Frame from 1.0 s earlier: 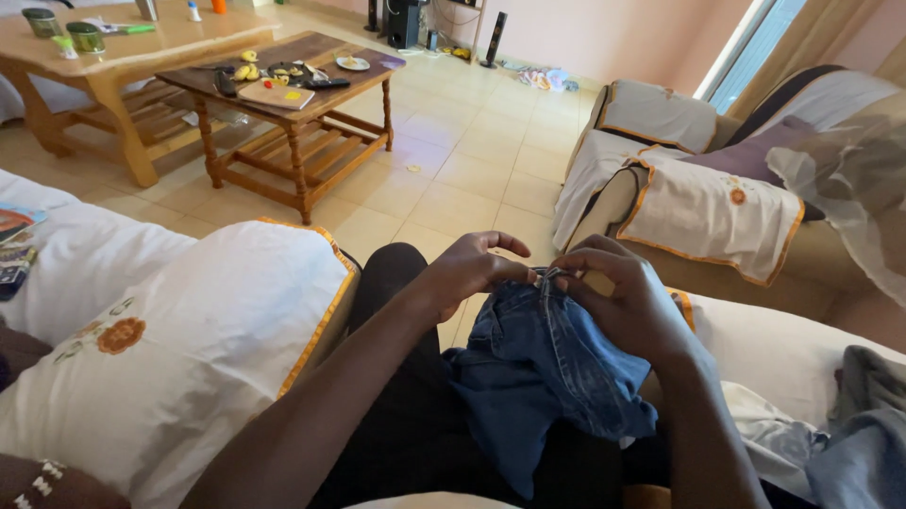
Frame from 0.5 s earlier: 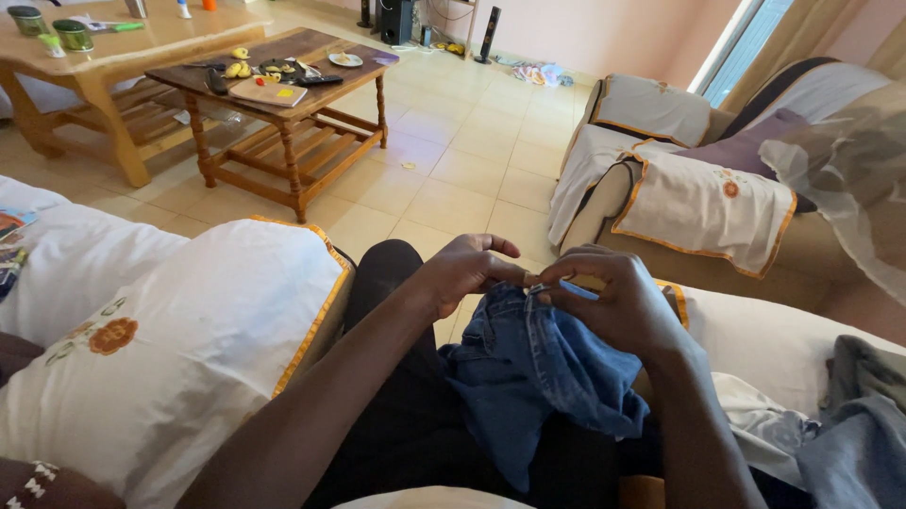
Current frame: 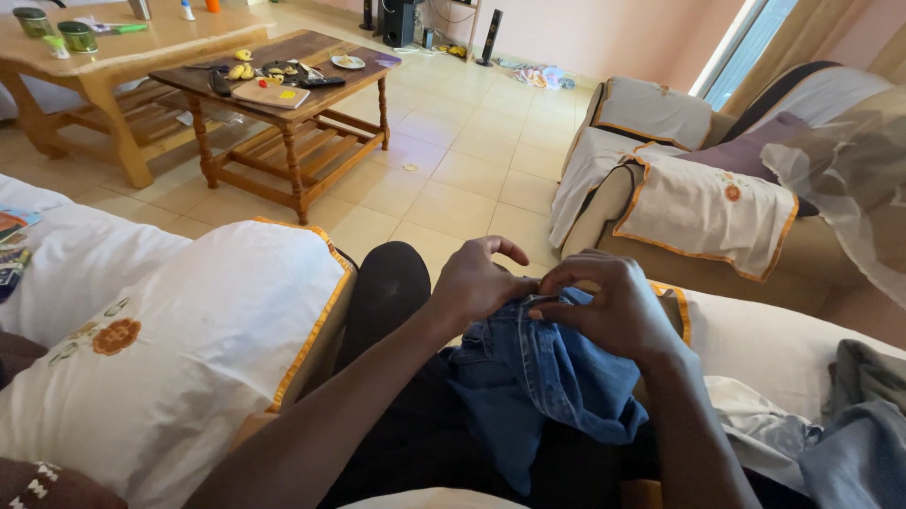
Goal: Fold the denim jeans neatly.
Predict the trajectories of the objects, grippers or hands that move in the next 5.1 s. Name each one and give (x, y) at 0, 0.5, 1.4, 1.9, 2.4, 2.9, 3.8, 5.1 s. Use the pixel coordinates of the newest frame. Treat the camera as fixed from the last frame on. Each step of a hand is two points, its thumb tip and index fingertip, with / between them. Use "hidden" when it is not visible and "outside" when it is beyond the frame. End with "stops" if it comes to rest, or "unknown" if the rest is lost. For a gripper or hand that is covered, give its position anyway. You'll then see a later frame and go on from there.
left hand: (540, 291)/(525, 267) (553, 303)/(560, 286) (551, 302)/(546, 261) (550, 298)/(541, 256) (544, 278)/(532, 242) (542, 282)/(533, 250) (536, 286)/(514, 251) (541, 280)/(530, 257)
right hand: (532, 317)/(542, 295) (560, 299)/(554, 291) (558, 289)/(549, 277) (549, 277)/(547, 268) (534, 296)/(529, 265) (529, 297)/(537, 271) (542, 300)/(547, 271) (539, 298)/(557, 301)

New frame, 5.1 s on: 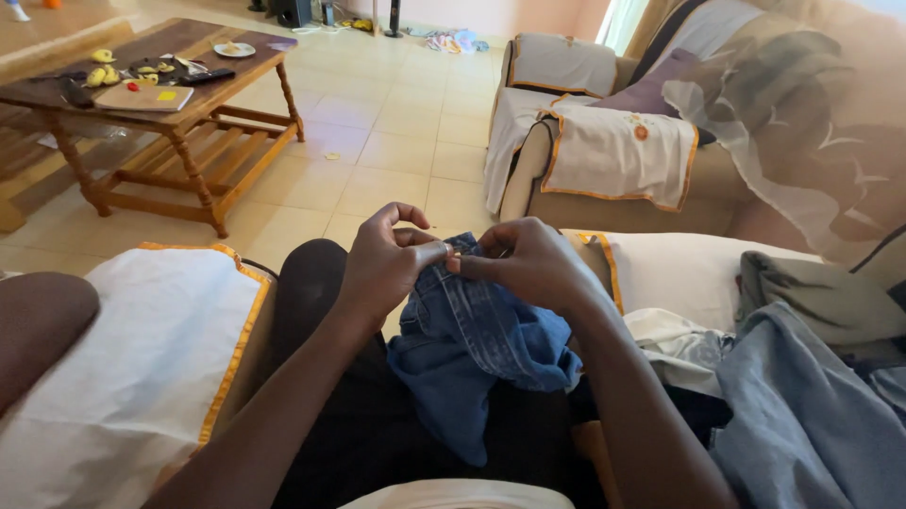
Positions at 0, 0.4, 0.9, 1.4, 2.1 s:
left hand: (451, 251)/(438, 230) (452, 254)/(447, 239) (443, 252)/(413, 229) (438, 246)/(408, 227) (450, 255)/(402, 231)
right hand: (453, 269)/(475, 268) (446, 269)/(470, 261) (451, 271)/(465, 280) (440, 267)/(473, 230) (447, 279)/(459, 279)

